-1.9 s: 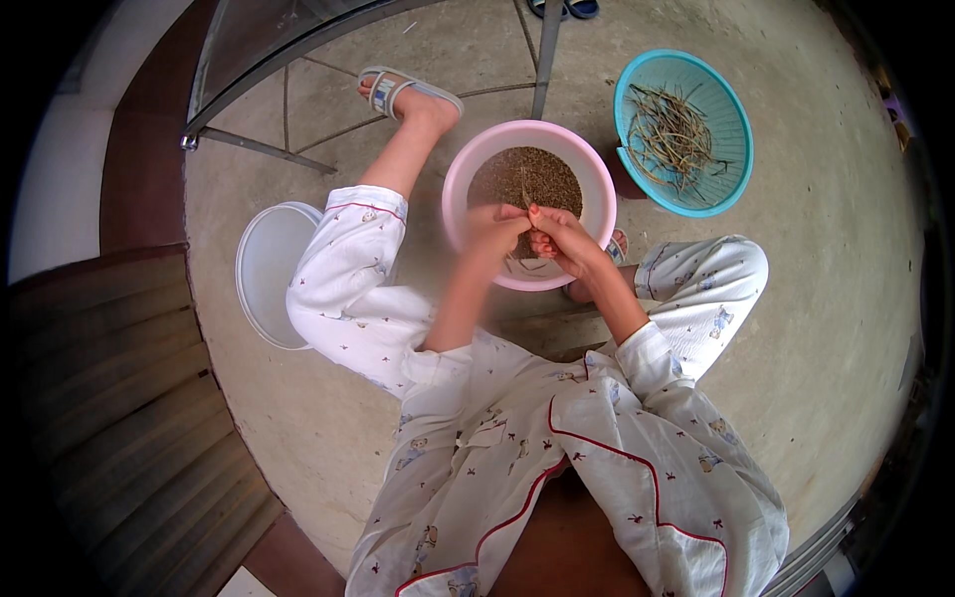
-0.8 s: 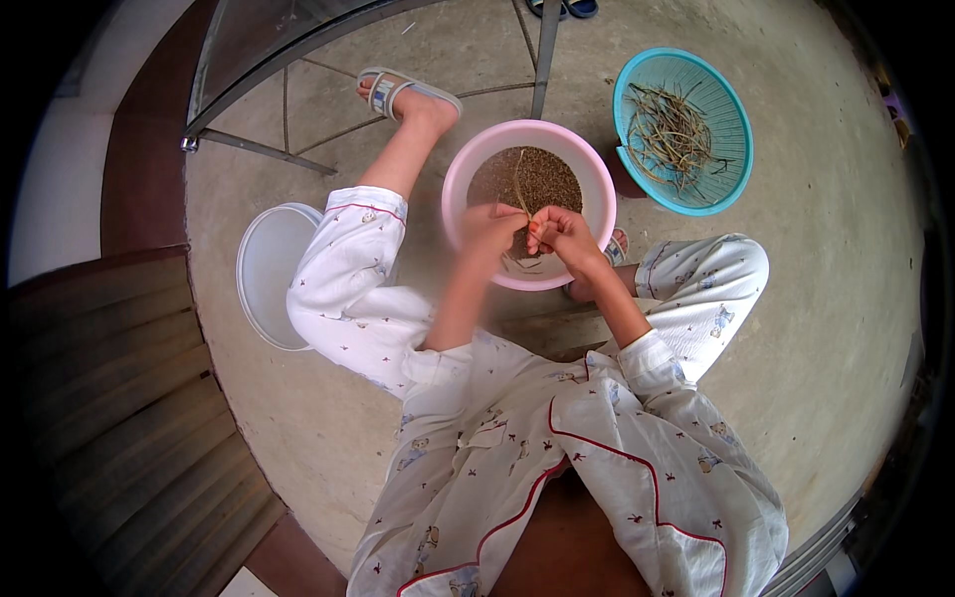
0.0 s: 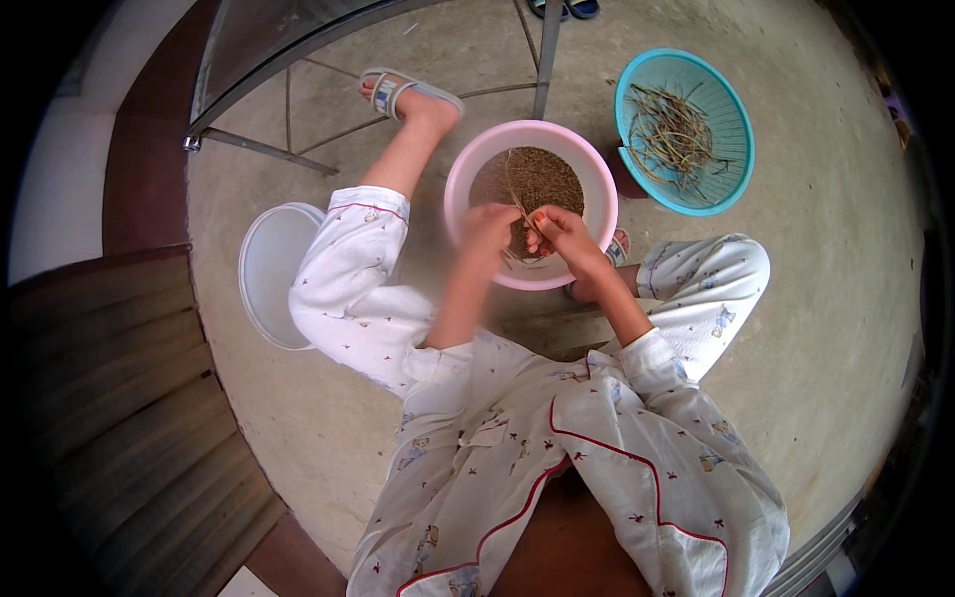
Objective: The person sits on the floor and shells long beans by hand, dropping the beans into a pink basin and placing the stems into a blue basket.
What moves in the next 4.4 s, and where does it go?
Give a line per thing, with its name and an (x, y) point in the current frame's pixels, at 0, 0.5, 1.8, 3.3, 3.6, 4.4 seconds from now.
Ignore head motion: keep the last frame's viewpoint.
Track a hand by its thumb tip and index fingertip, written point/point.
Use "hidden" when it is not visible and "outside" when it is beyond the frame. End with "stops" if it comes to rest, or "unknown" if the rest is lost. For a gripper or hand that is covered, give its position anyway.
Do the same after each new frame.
dried long bean pod: (525, 215) (531, 211) (530, 213) (532, 212) (532, 215) (219, 237)
left hand: (517, 212)/(513, 213) (527, 217)/(524, 217) (523, 215)/(519, 215) (531, 223)/(527, 223) (532, 223)/(528, 223) (238, 239)/(238, 240)
right hand: (536, 219)/(532, 229) (539, 221)/(537, 225) (541, 222)/(540, 229) (537, 215)/(539, 233) (538, 214)/(536, 231) (547, 223)/(546, 205)

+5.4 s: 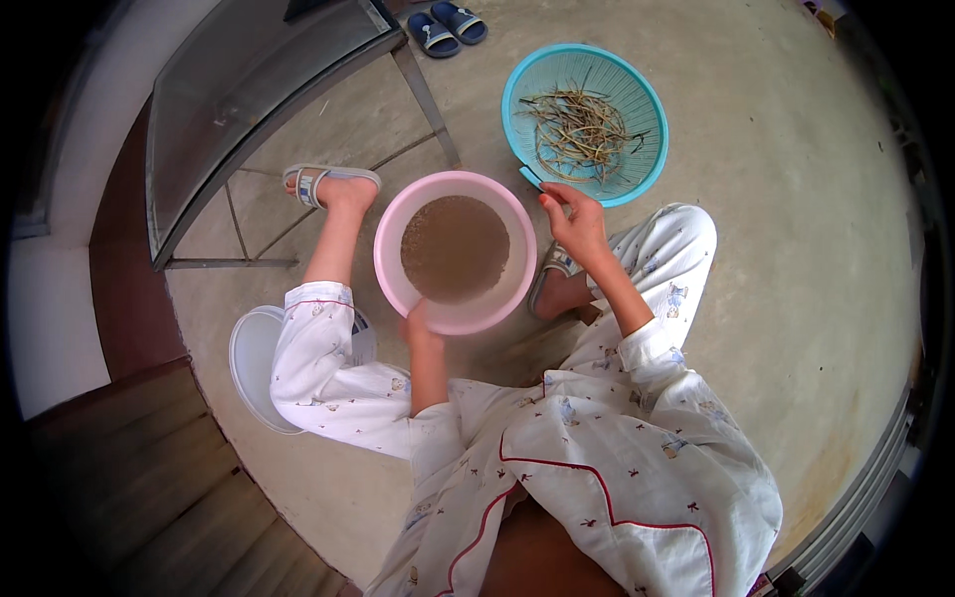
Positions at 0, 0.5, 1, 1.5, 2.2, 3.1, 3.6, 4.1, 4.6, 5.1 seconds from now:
dried long bean pod: hidden hidden hidden (590, 140) (444, 255) (455, 259) (462, 265) (467, 261) (463, 256) (462, 253)
left hand: (421, 298)/(410, 294) (431, 304)/(432, 292) (453, 309)/(451, 297) (426, 280)/(397, 256) (435, 263)/(439, 255) (453, 269)/(454, 266) (462, 265)/(462, 265) (464, 260)/(465, 259) stops
right hand: (545, 202)/(545, 187) (569, 172)/(571, 169) (558, 171)/(560, 168) (596, 144)/(592, 143) (453, 257)/(450, 243) (467, 270)/(465, 269) (461, 256)/(458, 262) (464, 250)/(465, 263) (465, 250)/(465, 251) (467, 253)/(467, 251)

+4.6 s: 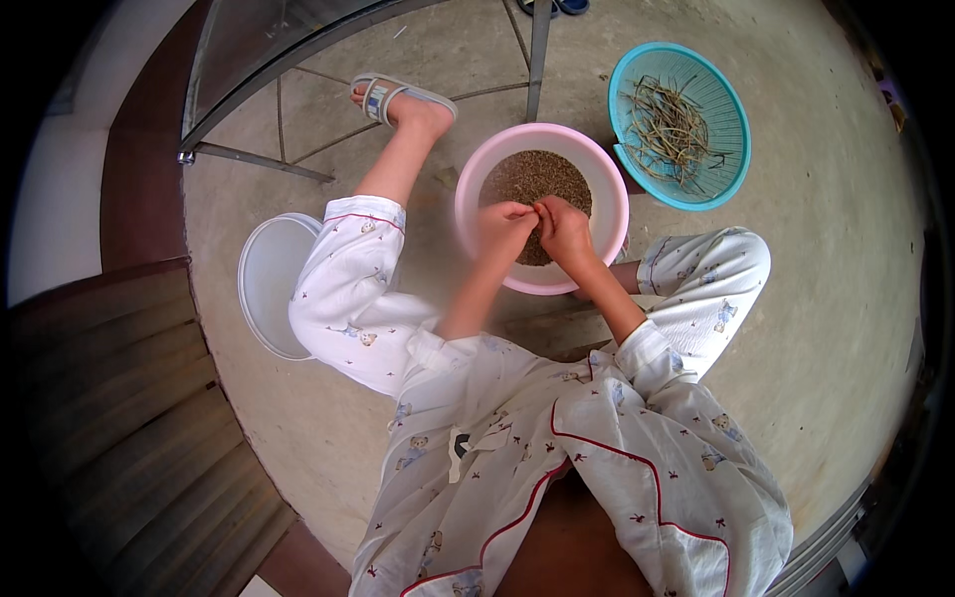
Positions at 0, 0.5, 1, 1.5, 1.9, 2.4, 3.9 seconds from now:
dried long bean pod: (536, 212) (535, 209) (535, 205) (534, 206) (531, 205) (526, 215) (528, 266)
left hand: (534, 216)/(534, 213) (532, 215)/(533, 211) (532, 203)/(531, 208) (530, 209)/(526, 204) (523, 198)/(528, 195) (491, 178)/(500, 175) (507, 197)/(521, 208)
right hand: (541, 207)/(541, 208) (541, 211)/(542, 208) (543, 210)/(541, 207) (544, 209)/(545, 213) (543, 213)/(541, 213) (548, 218)/(547, 219) (696, 152)/(696, 147)

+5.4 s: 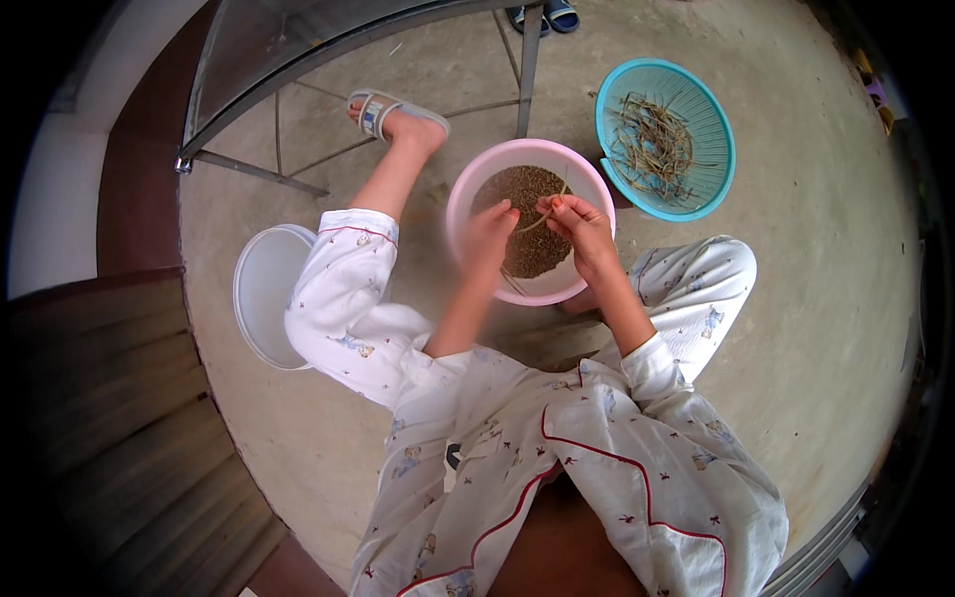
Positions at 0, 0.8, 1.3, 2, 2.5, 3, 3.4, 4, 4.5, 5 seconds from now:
dried long bean pod: (546, 215) (528, 224) stops
left hand: (515, 215)/(509, 210) (514, 213)/(518, 216) (520, 228)/(522, 225) (531, 231)/(530, 232) (526, 234)/(527, 235) (526, 229)/(524, 232) (526, 231)/(524, 231) (523, 229)/(524, 228) (521, 225)/(518, 224) (530, 228)/(528, 228)
right hand: (558, 203)/(550, 201) (532, 226)/(530, 229) (530, 233)/(528, 233) (530, 218)/(525, 229) (532, 219)/(527, 232) (533, 220)/(532, 220) (531, 216)/(526, 222) (532, 223)/(529, 223) (531, 233)/(530, 232) (528, 214)/(517, 224)

